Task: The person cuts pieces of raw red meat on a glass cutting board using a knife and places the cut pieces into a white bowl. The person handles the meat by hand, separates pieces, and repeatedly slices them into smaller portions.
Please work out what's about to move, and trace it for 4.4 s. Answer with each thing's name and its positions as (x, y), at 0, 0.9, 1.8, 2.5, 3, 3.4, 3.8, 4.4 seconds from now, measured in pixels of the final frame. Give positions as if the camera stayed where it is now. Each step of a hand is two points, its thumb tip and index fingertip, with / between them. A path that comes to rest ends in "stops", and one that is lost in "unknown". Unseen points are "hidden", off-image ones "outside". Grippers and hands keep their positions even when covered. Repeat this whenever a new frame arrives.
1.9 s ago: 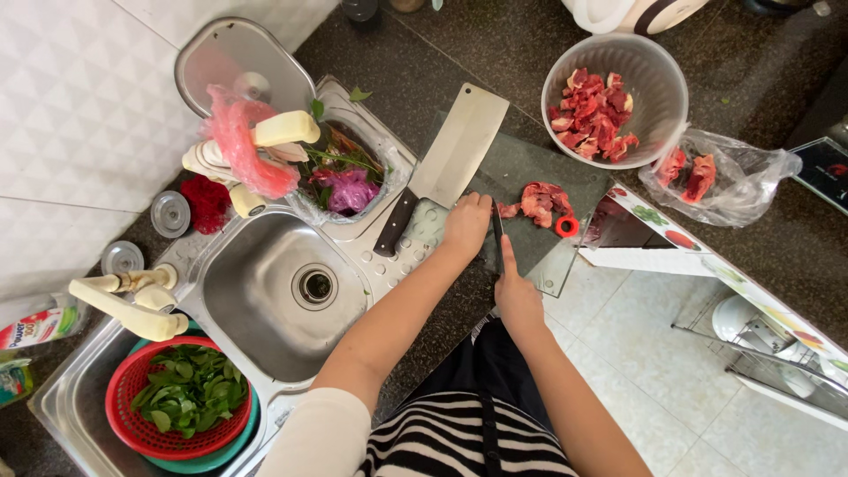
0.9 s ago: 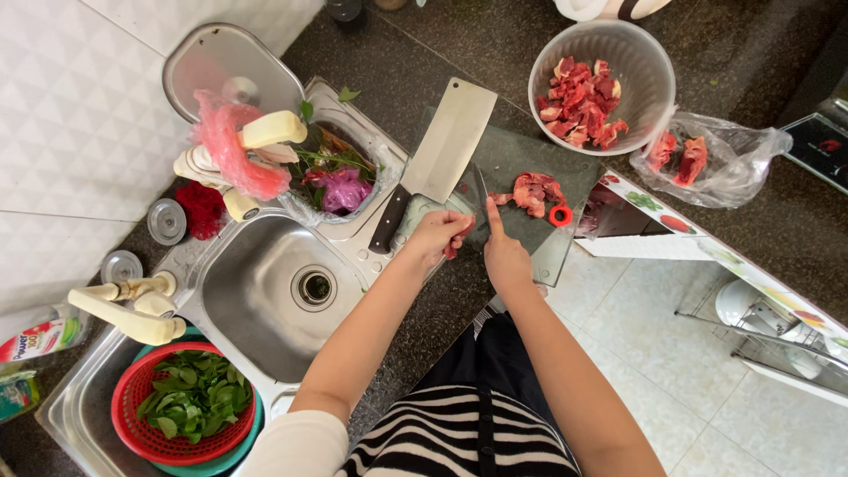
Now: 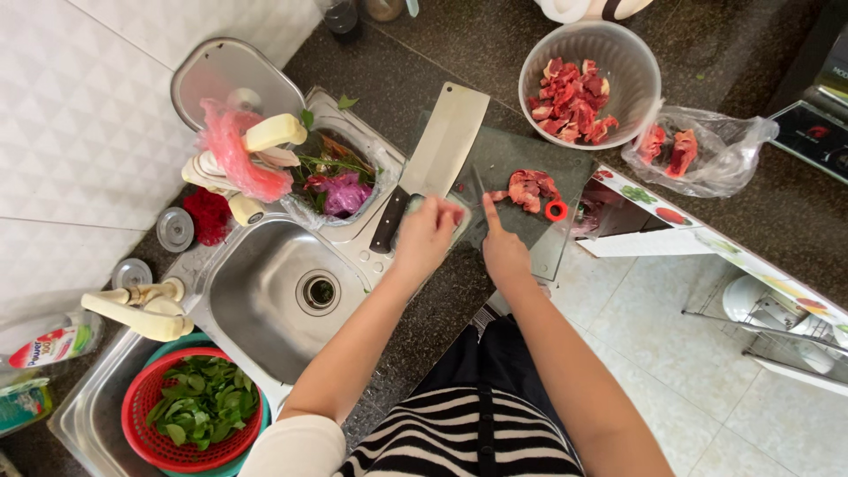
blue-handled knife: (486, 208) (519, 246) (511, 250) (503, 259) (484, 240) (479, 224) (476, 230) (479, 217)
strip of raw red meat: (452, 216) (475, 195) (471, 203) (481, 204) (479, 200) (478, 197) (475, 208) (478, 201)
small slice of raw red meat: (498, 195) (505, 209) (488, 213) stops
left hand: (449, 208)/(451, 208) (467, 219)/(495, 194) (464, 219)/(489, 180) (459, 217)/(463, 198) (468, 215)/(466, 207) stops
right hand: (490, 239)/(492, 195) (513, 257)/(529, 219) (505, 261)/(520, 225) (498, 276)/(512, 240) (488, 277)/(489, 236) (483, 259)/(487, 216) (478, 266)/(487, 223) (478, 247)/(491, 208)

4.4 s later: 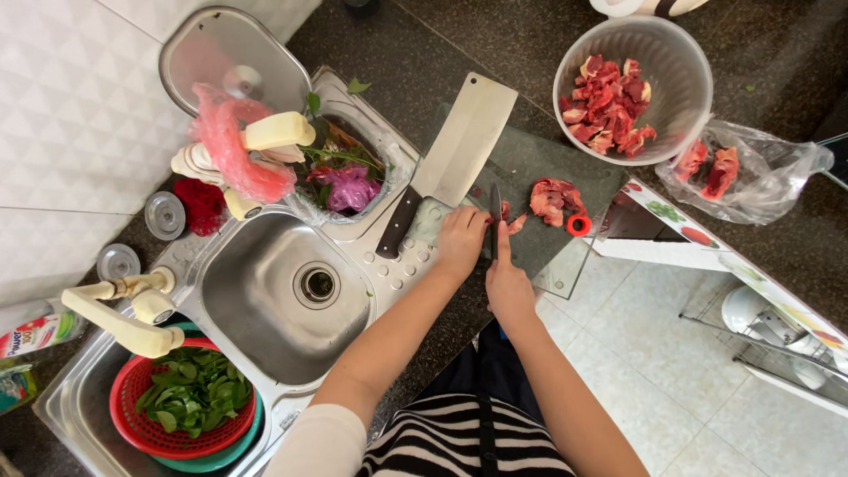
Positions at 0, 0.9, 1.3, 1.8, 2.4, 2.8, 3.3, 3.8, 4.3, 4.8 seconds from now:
blue-handled knife: (497, 231) (499, 241) (497, 236) (503, 218) (520, 238) (500, 240) (499, 217) (502, 235) (505, 240) (504, 242)
strip of raw red meat: (497, 215) (499, 217) (495, 222) (494, 231) (495, 223) (500, 217) (503, 214) (504, 215) (503, 227) (506, 219)
left hand: (487, 223)/(487, 219) (488, 231)/(488, 227) (486, 228)/(487, 225) (483, 237)/(485, 233) (481, 242)/(476, 233) (485, 229)/(480, 214) (487, 222)/(490, 219) (488, 226)/(489, 223) (492, 231)/(488, 227) (493, 224)/(489, 222)
right hand: (493, 263)/(510, 223) (494, 284)/(510, 239) (495, 276)/(509, 230) (501, 245)/(516, 201) (514, 260)/(533, 217) (498, 283)/(505, 242) (496, 253)/(507, 208) (498, 277)/(510, 229) (503, 281)/(513, 233) (502, 285)/(516, 238)

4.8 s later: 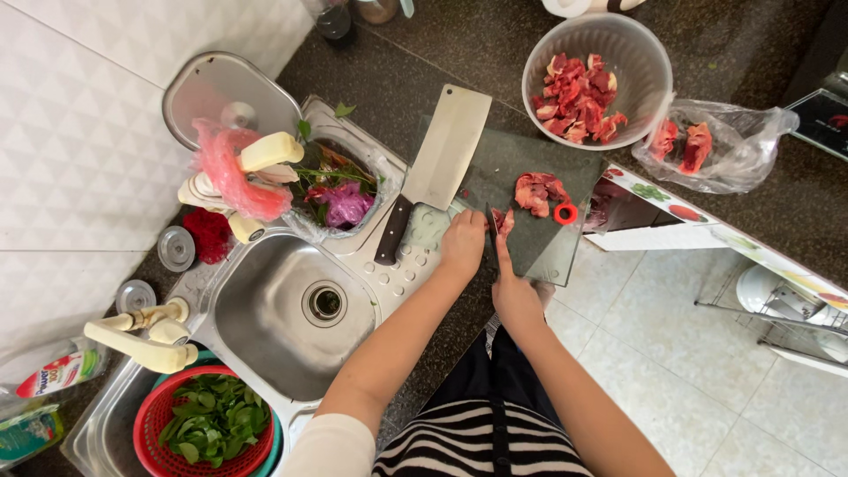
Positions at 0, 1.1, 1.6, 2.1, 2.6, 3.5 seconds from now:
blue-handled knife: (497, 242) (500, 245) (499, 246) (492, 219) (493, 229) (665, 274)
left hand: (484, 226)/(479, 225) (483, 231)/(480, 229) (481, 230)/(478, 228) (480, 233)/(481, 231) (481, 236)/(480, 236) (505, 230)/(506, 220)
right hand: (500, 285)/(507, 237) (507, 292)/(503, 243) (507, 290)/(504, 241) (493, 247)/(493, 202) (501, 271)/(501, 222) (648, 282)/(698, 247)

